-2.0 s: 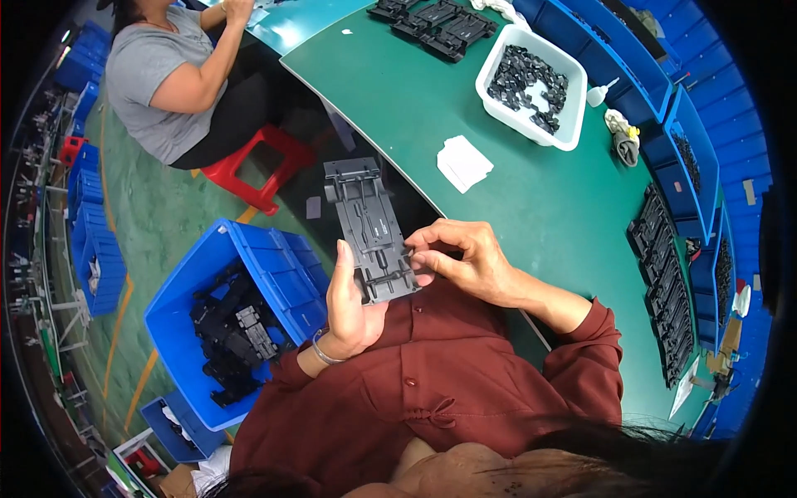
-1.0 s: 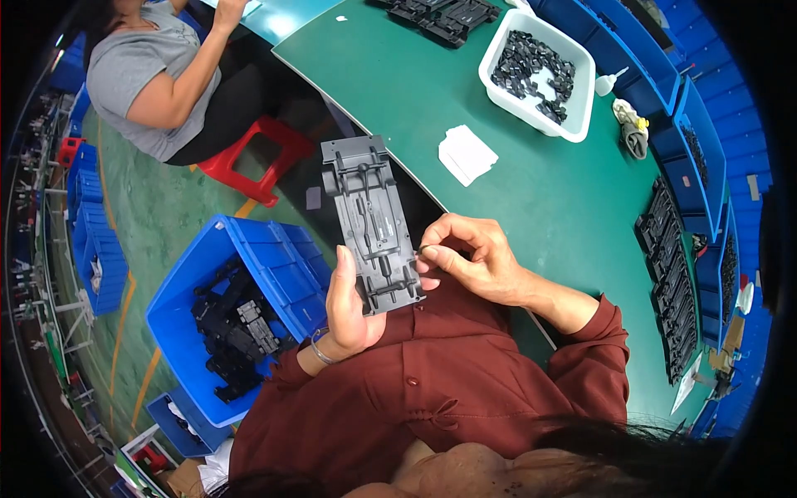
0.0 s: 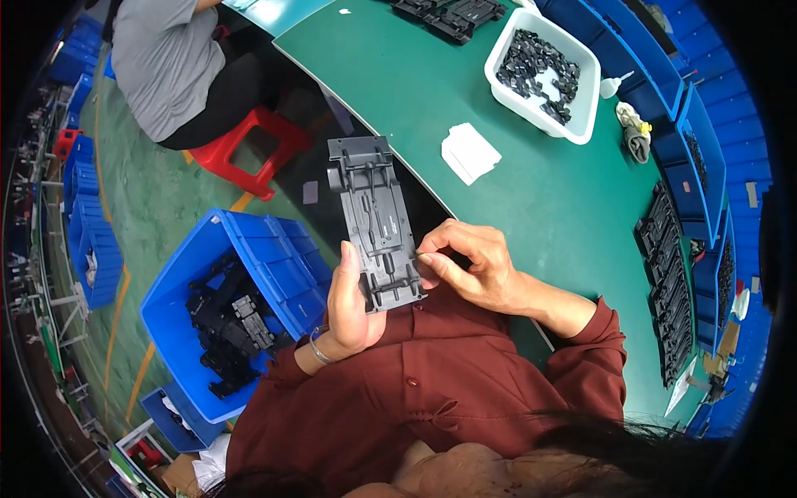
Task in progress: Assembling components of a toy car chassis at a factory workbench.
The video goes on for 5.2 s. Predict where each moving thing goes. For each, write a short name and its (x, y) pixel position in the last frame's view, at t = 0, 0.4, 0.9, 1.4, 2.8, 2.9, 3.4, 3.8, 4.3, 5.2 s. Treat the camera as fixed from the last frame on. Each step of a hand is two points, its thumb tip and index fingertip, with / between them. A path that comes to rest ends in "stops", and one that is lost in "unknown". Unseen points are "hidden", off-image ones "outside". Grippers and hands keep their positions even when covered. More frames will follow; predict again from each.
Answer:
black toy car chassis: (376, 222) (379, 221) (382, 220) (387, 221) (383, 213) (382, 214) (374, 224) (348, 193) (348, 167) (356, 158)
left hand: (337, 242)/(399, 229) (338, 239)/(405, 235) (346, 243)/(401, 236) (351, 243)/(403, 234) (342, 229)/(405, 225) (341, 229)/(405, 225) (334, 228)/(398, 225) (317, 213)/(375, 191) (319, 194)/(374, 167) (329, 180)/(378, 159)
right hand: (429, 257)/(428, 254) (430, 259)/(430, 255) (435, 263)/(433, 257) (436, 263)/(433, 260) (432, 256)/(423, 241) (432, 256)/(422, 239) (430, 236)/(418, 226) (449, 209)/(442, 210) (555, 96)/(552, 94) (551, 88)/(554, 89)

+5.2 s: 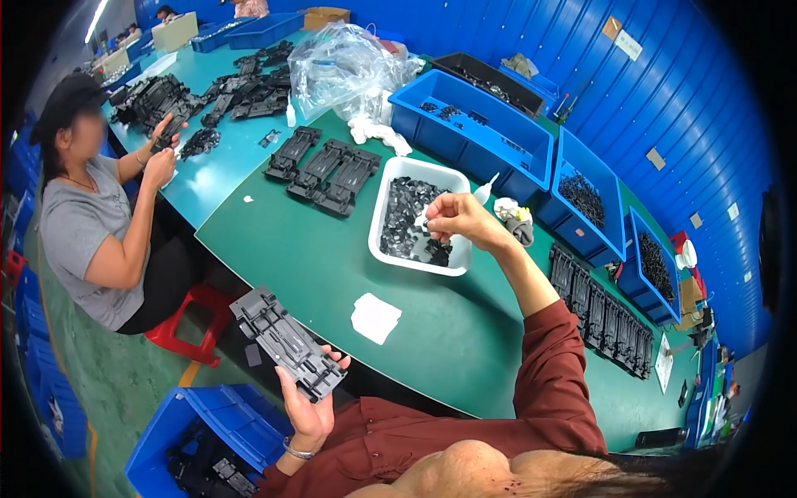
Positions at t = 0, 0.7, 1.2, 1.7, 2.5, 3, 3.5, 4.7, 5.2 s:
small black plastic part: hidden (426, 224) (431, 229) (396, 311) (381, 311) stops
left hand: (272, 367)/(305, 339) (276, 364)/(314, 341) (279, 370)/(319, 348) (283, 371)/(324, 350) (285, 375)/(325, 354) (284, 378)/(323, 356) stops
right hand: (430, 225)/(432, 223) (432, 226)/(430, 226) (441, 236)/(433, 221) (402, 309)/(400, 303) (397, 311)/(386, 309) (397, 311)/(381, 306) stops

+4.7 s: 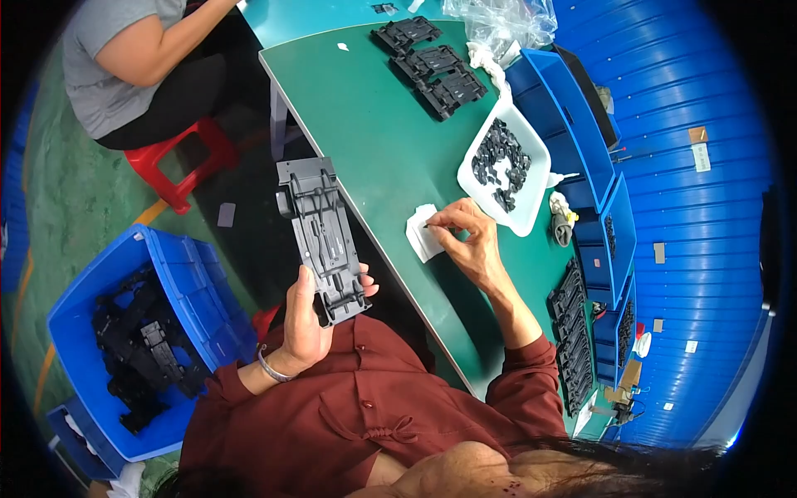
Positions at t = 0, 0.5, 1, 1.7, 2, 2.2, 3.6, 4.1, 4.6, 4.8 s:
black toy car chassis: (323, 239) (322, 239) (323, 240) (323, 240) (325, 241) (326, 243) (341, 239) (335, 238) stops
small black plastic part: (426, 225) (425, 227) (426, 228) (424, 231) (440, 231) (452, 238) (442, 238) (436, 232) (430, 226) (422, 226)
right hand: (437, 230)/(432, 222) (436, 233)/(432, 224) (436, 236)/(435, 231) (438, 235)/(436, 232) (447, 237)/(445, 230) (458, 242)/(455, 238) (447, 245)/(450, 242) (439, 238)/(439, 227) (438, 233)/(437, 228) (433, 232)/(432, 226)

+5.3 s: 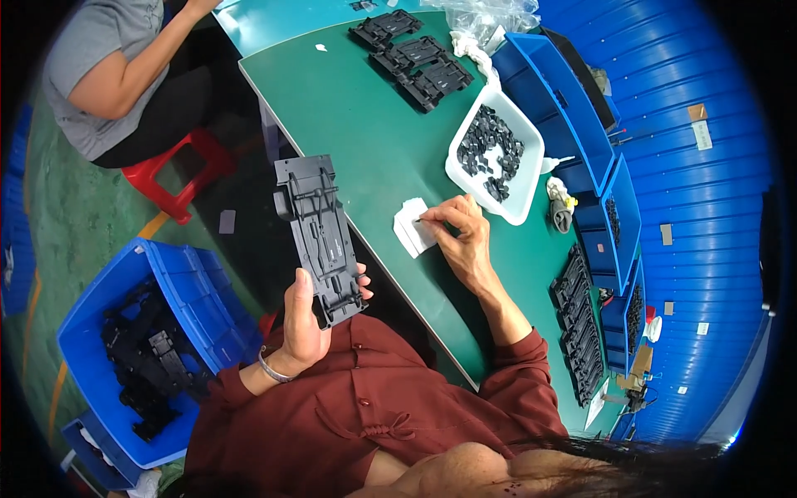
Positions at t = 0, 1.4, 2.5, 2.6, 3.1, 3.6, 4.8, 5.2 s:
black toy car chassis: hidden (360, 234) (390, 233) (391, 233) stops
small black plastic part: (418, 219) (358, 308) (372, 313) stops
right hand: (425, 225)/(425, 219) (372, 317)/(366, 311) (382, 323)/(377, 318) (382, 323)/(377, 319) (383, 325)/(381, 321) (380, 323)/(380, 318) (375, 319)/(379, 316) (375, 317)/(380, 312)

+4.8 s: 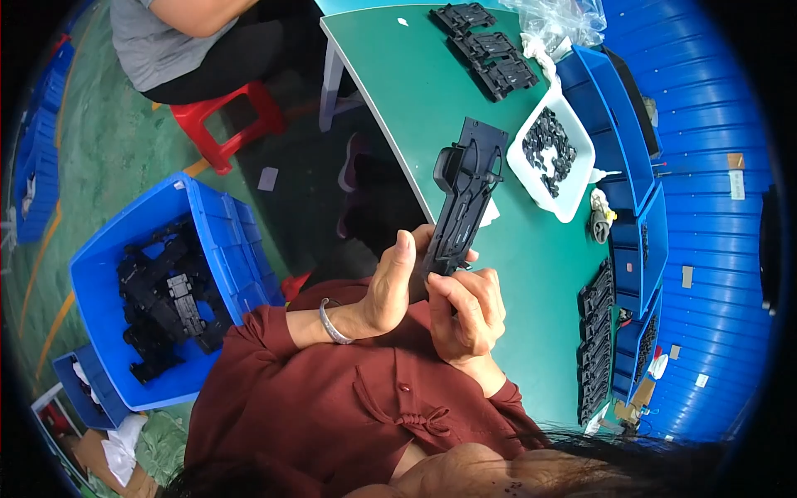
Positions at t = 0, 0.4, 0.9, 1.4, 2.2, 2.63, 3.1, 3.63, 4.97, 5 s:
black toy car chassis: (464, 202) (465, 204) (465, 208) (463, 208) (456, 210) (449, 213) (438, 214) (404, 202) (392, 215) (393, 215)
small black plastic part: (427, 278) (427, 276) (424, 277) (421, 276) (416, 272) (411, 271) (405, 267) (445, 255) (450, 263) (449, 263)
left hand: (395, 225)/(464, 235) (401, 228)/(465, 240) (413, 243)/(464, 245) (410, 236)/(458, 255) (410, 248)/(452, 254) (405, 255)/(446, 257) (392, 238)/(437, 259) (357, 206)/(424, 213) (336, 240)/(415, 234) (339, 246)/(416, 234)
right hand: (428, 280)/(438, 275) (429, 278)/(439, 272) (429, 284)/(433, 275) (427, 284)/(431, 274) (426, 278)/(428, 273) (423, 280)/(425, 272) (415, 279)/(418, 267) (452, 263)/(459, 252) (452, 269)/(458, 257) (452, 270)/(457, 259)

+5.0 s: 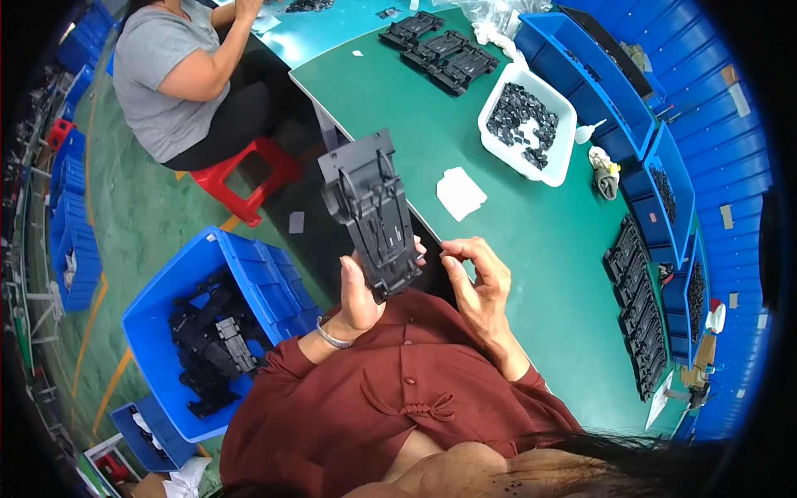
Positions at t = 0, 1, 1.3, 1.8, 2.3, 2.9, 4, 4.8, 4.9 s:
black toy car chassis: (376, 219) (415, 249) (402, 228) (385, 209) (394, 210) (397, 210) (398, 210) (547, 239) (563, 237)
small black plastic part: (441, 251) (451, 257) (447, 258) (407, 270) (393, 275) (391, 277) (391, 276) hidden hidden
left hand: (333, 254)/(404, 233) (369, 285)/(416, 233) (355, 269)/(405, 228) (343, 255)/(397, 217) (348, 249)/(408, 227) (357, 250)/(412, 230) (355, 249)/(413, 233) (518, 211)/(558, 249) (533, 210)/(567, 249)
right hand: (446, 258)/(447, 246) (454, 262)/(456, 251) (452, 261)/(451, 251) (414, 275)/(419, 262) (404, 280)/(406, 269) (402, 279)/(403, 273) (396, 283)/(404, 274) (566, 248)/(572, 231) (578, 246)/(583, 230)

